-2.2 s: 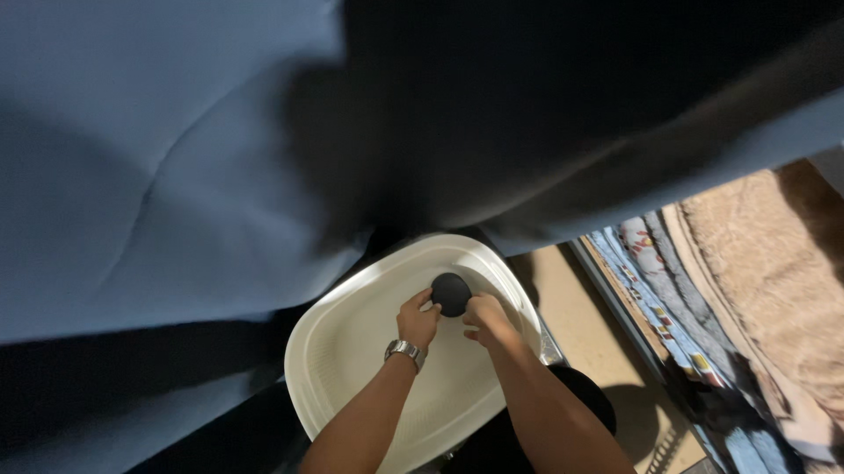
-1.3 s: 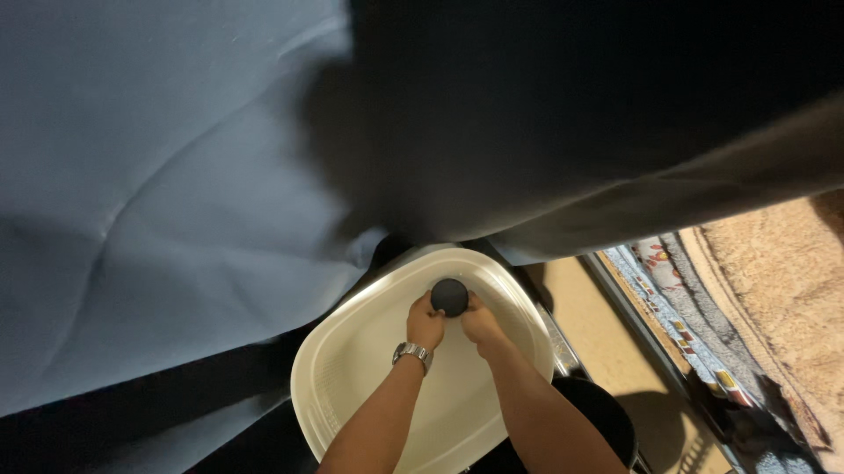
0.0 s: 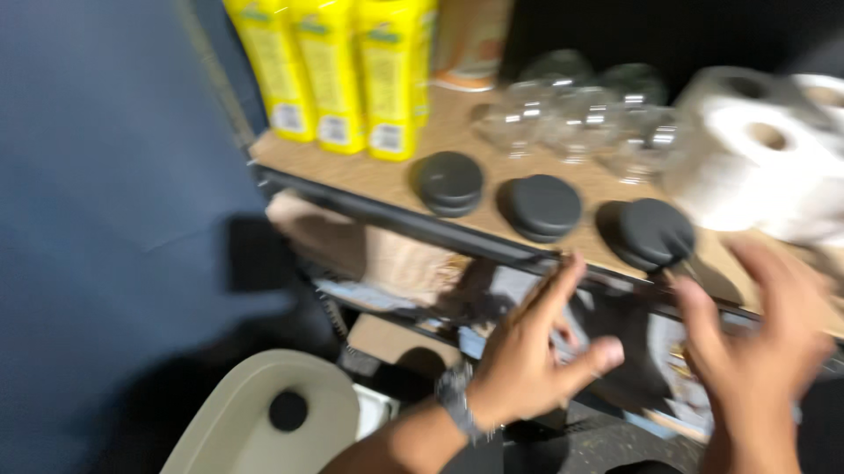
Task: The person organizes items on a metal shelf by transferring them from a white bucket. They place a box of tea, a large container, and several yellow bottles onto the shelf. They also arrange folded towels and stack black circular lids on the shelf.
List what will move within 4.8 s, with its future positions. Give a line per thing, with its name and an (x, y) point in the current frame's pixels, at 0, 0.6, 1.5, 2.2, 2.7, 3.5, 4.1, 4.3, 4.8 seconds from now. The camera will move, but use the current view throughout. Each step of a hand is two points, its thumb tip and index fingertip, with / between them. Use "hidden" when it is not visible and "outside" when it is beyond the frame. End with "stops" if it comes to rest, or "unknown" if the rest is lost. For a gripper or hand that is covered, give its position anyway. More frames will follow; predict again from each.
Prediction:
black round disc: (657, 229) (662, 234) (381, 330) (289, 414) (286, 407) stops
black round disc: (646, 258) (646, 258) (646, 258) (646, 258) (646, 258) (646, 258) (646, 258) (646, 258) (666, 227)
left hand: (606, 348)/(572, 257) (660, 321)/(613, 230) (356, 381)/(327, 339) (267, 438)/(258, 427) (262, 425)/(256, 418) (257, 427)/(246, 429) (472, 360)/(477, 339) (591, 351)/(578, 284) (672, 317)/(614, 227)
right hand: (679, 284)/(724, 250) (639, 277)/(711, 203) (374, 386)/(400, 299) (281, 421)/(290, 391) (283, 407)/(295, 384) (274, 404)/(285, 376) (679, 315)/(707, 283) (673, 264)/(712, 225) (640, 255)/(685, 212)

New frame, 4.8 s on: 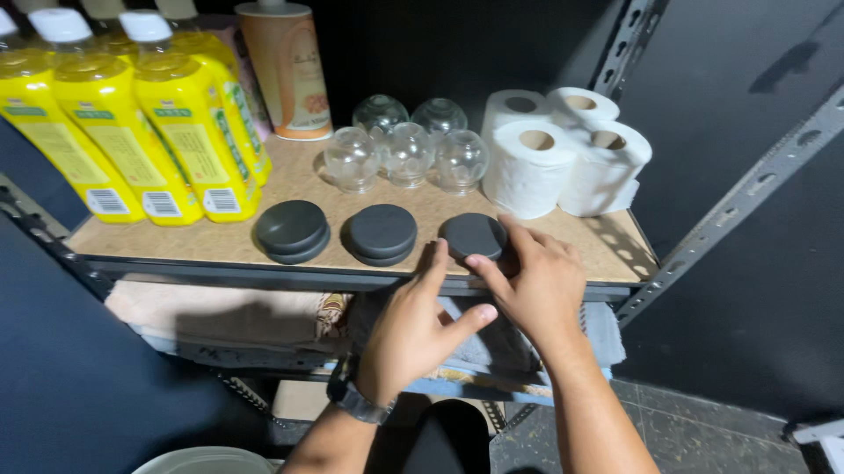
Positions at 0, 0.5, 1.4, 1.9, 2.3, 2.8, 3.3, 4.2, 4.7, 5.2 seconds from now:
black round disc: (475, 236) (496, 232) (276, 351) outside outside outside outside stops
black round disc: (382, 228) (382, 228) (382, 228) (382, 228) (382, 228) (382, 228) (382, 228) (382, 228) (369, 231) (449, 229)
left hand: (491, 313)/(441, 244) (490, 294)/(452, 239) (221, 409)/(199, 376) outside outside outside outside (259, 440)/(252, 408) (368, 276)/(326, 236) (439, 254)/(425, 211)
right hand: (474, 262)/(501, 218) (499, 258)/(521, 206) (305, 355)/(301, 328) outside outside outside outside (398, 426)/(385, 417) (379, 249)/(389, 202) (445, 246)/(455, 180)

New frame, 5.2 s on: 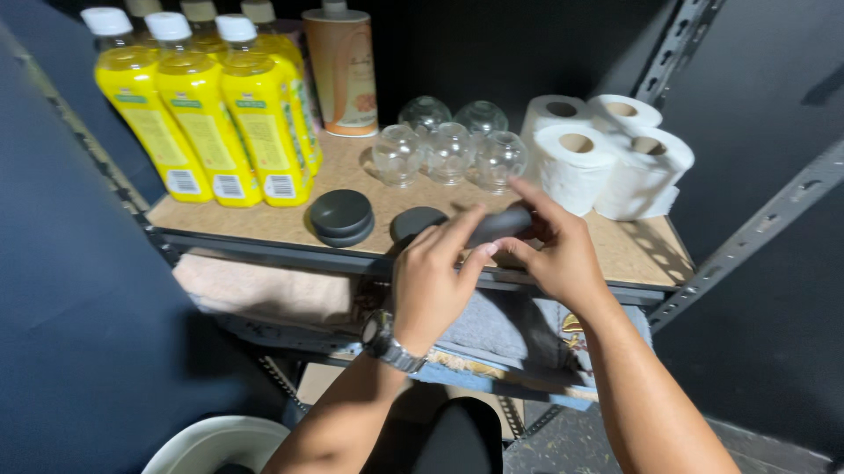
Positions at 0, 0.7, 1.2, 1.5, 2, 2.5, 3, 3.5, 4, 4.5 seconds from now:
black round disc: (500, 225) (539, 222) (550, 218) (545, 217) (469, 272) (228, 451) outside (216, 465) (229, 467) (229, 467)
left hand: (492, 247)/(482, 204) (525, 243)/(522, 180) (527, 248)/(529, 187) (524, 249)/(525, 187) (433, 310)/(410, 264) outside/(189, 460) outside outside (203, 458)/(180, 450) (359, 329)/(345, 284)
right hand: (495, 241)/(509, 177) (552, 236)/(554, 193) (557, 233)/(559, 196) (553, 231)/(555, 187) (483, 299)/(503, 244) (257, 451)/(247, 428) (235, 470)/(240, 452) (229, 460)/(236, 437) (246, 446)/(234, 416) (394, 247)/(409, 201)

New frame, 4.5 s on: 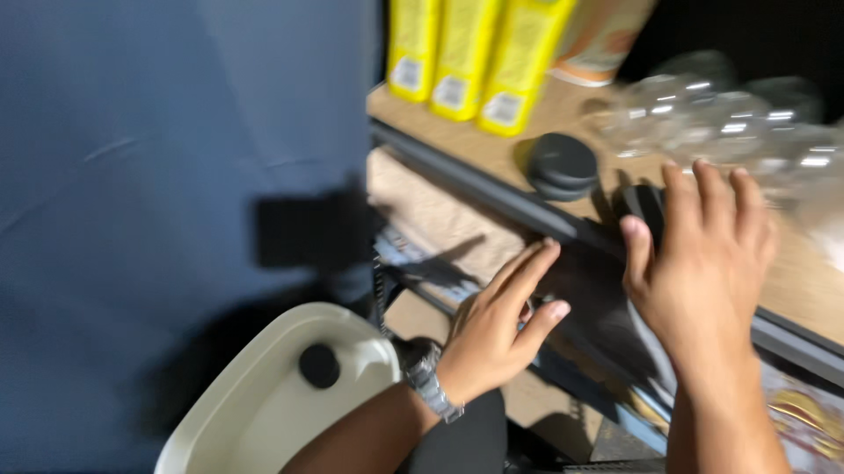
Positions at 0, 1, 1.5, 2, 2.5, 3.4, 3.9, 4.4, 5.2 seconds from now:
black round disc: (648, 211) (816, 248) outside outside (714, 220) (302, 362) (308, 347) (315, 357) (315, 357)
left hand: (559, 304)/(556, 245) (836, 268)/outside outside outside (694, 239)/(689, 199) (297, 379)/(284, 366) (307, 362)/(295, 353) (299, 357)/(281, 354) (542, 162)/(537, 132)
right hand: (628, 224)/(673, 173) (843, 283)/outside outside outside (743, 248)/(784, 219) (312, 366)/(320, 341) (315, 358)/(326, 323) (325, 360)/(332, 319) (579, 195)/(627, 131)

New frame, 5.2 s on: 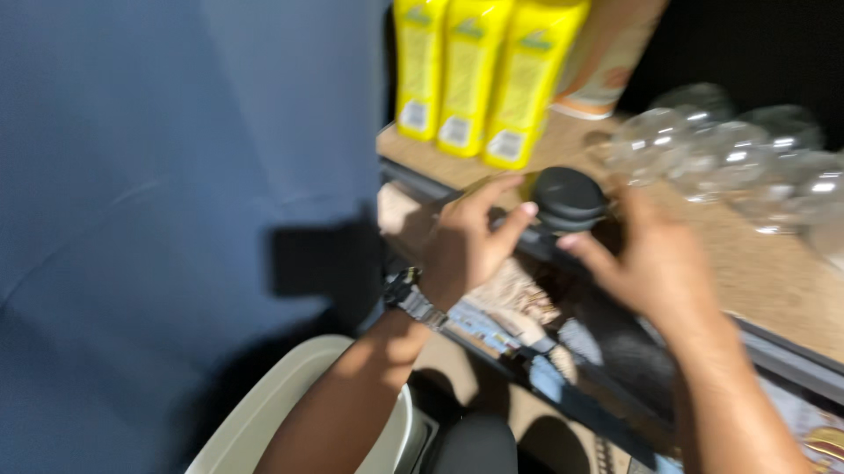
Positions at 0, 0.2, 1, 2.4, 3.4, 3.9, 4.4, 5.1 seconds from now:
black round disc: (570, 192) (575, 187) (789, 256) outside (422, 337) (324, 383) (327, 385) (295, 385)
left hand: (527, 208)/(522, 179) (562, 197)/(546, 170) (735, 254)/(778, 209) outside (410, 350)/(393, 321) (307, 402)/(298, 384) (316, 407)/(309, 389) (401, 340)/(398, 314)
right hand: (569, 238)/(613, 175) (580, 219)/(609, 171) (767, 286)/(818, 250) outside (450, 353)/(453, 318) (346, 394)/(349, 367) (356, 392)/(353, 366) (459, 318)/(468, 295)

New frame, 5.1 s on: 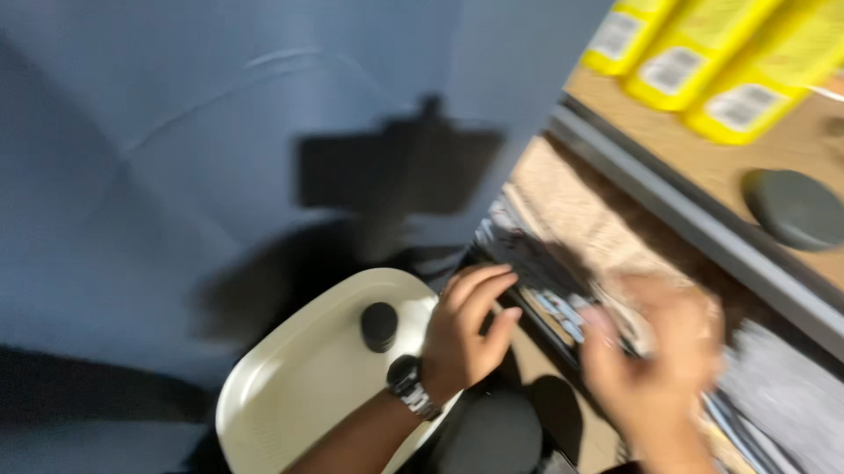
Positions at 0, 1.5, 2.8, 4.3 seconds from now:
black round disc: (798, 208) outside outside (403, 310)
left hand: (506, 309)/(510, 278) outside outside (386, 320)/(382, 307)
right hand: (592, 307)/(613, 284) outside outside (423, 331)/(424, 296)

